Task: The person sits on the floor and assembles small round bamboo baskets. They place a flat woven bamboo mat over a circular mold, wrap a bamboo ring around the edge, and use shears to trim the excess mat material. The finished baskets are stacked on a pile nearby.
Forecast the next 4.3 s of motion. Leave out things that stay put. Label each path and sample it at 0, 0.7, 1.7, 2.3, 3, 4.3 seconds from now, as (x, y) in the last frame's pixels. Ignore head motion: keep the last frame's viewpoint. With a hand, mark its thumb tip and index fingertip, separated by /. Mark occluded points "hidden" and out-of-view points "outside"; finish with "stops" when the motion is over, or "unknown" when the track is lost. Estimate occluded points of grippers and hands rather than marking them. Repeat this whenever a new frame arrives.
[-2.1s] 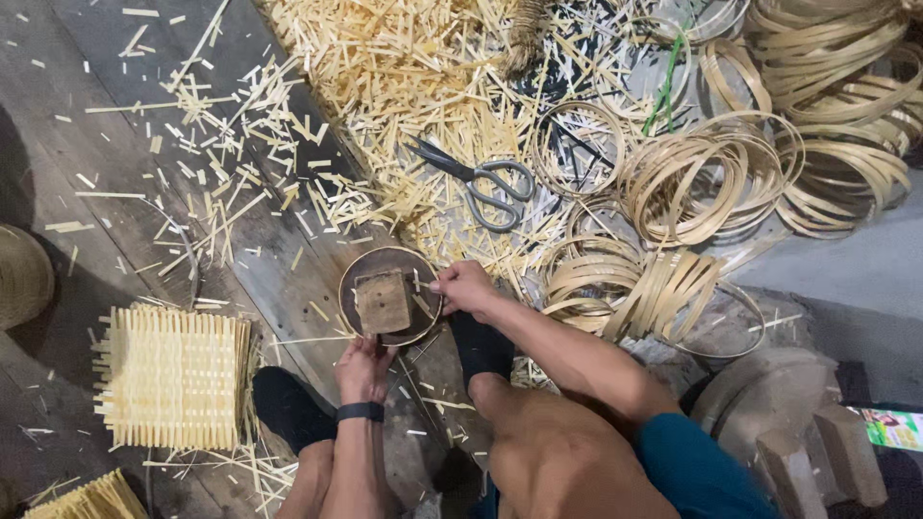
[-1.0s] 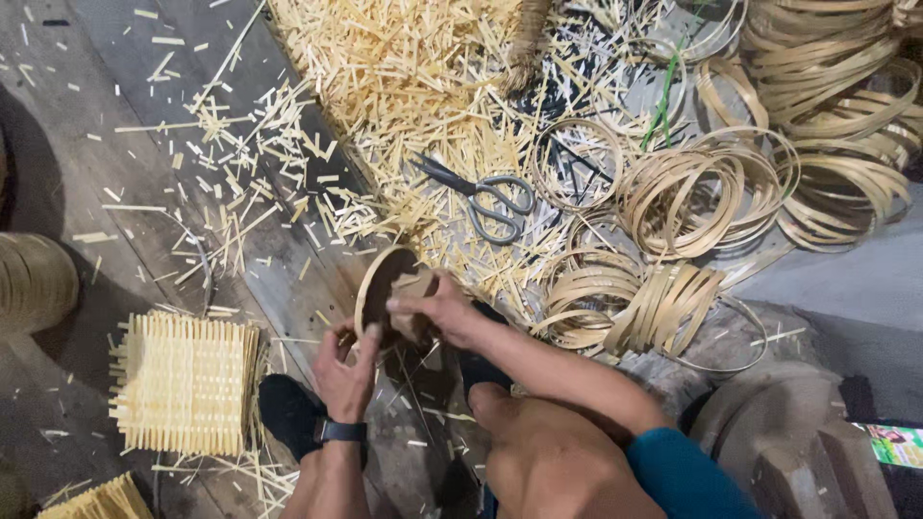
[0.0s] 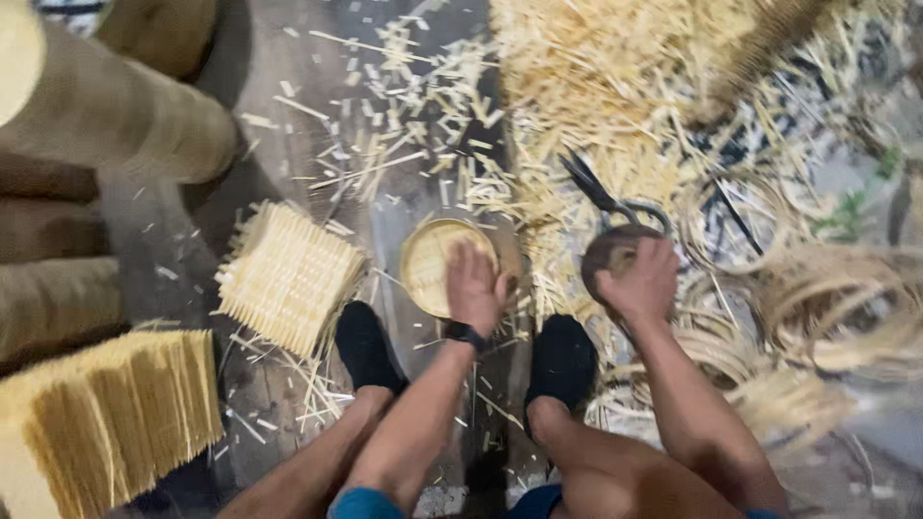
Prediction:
small round bamboo basket: (446, 267) outside outside outside outside outside
round dark wooden mold: (620, 265) (627, 260) (620, 255) hidden hidden (517, 233)
left hand: (502, 278)/(486, 264) (73, 114)/(73, 100) outside outside outside/(28, 101) (469, 230)/(474, 217)
right hand: (603, 274)/(643, 245) (610, 269)/(658, 241) (604, 242)/(655, 203) (18, 2)/outside (9, 34)/outside (569, 216)/(550, 212)

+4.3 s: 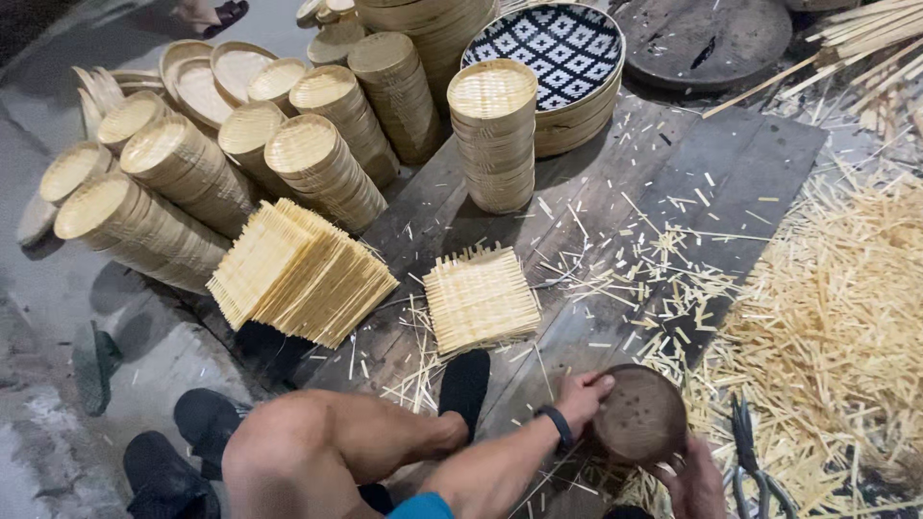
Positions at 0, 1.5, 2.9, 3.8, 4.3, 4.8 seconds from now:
square woven bamboo mat: (480, 298) (626, 397) (616, 396) (633, 402) stops
square woven bamboo mat: hidden (510, 325) (481, 303) (499, 312) (486, 306) (486, 306)
thin bamboo ring: outside outside outside outside outside (670, 500)
left hand: (610, 380)/(614, 377) (595, 413)/(602, 411) (555, 365)/(531, 332) (551, 356)/(532, 331) (703, 406)/(715, 384) (713, 360)/(711, 429)
right hand: (687, 437)/(669, 425) (683, 425)/(663, 421) (641, 431)/(647, 428) outside outside (694, 435)/(703, 421)

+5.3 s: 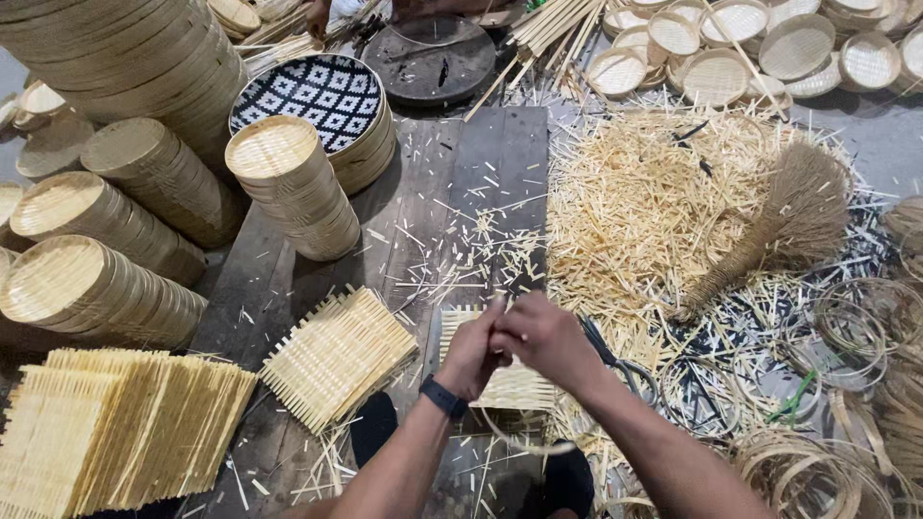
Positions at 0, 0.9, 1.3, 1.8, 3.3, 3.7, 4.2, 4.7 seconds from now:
thin bamboo ring: (531, 389) (508, 322) (507, 313) (499, 336) (504, 339) (503, 342) (513, 331) (515, 339)
left hand: (494, 300)/(506, 328) (460, 296)/(456, 319) (451, 300)/(452, 324) (454, 305)/(456, 323) (465, 333)/(458, 332) (463, 339)/(456, 338) (479, 316)/(474, 309) (504, 302)/(503, 299)
right hand: (495, 339)/(501, 325) (559, 295)/(562, 323) (568, 294)/(561, 322) (547, 314)/(548, 331) (538, 333)/(544, 331) (537, 342)/(542, 339) (511, 361)/(511, 381) (509, 375)/(509, 389)

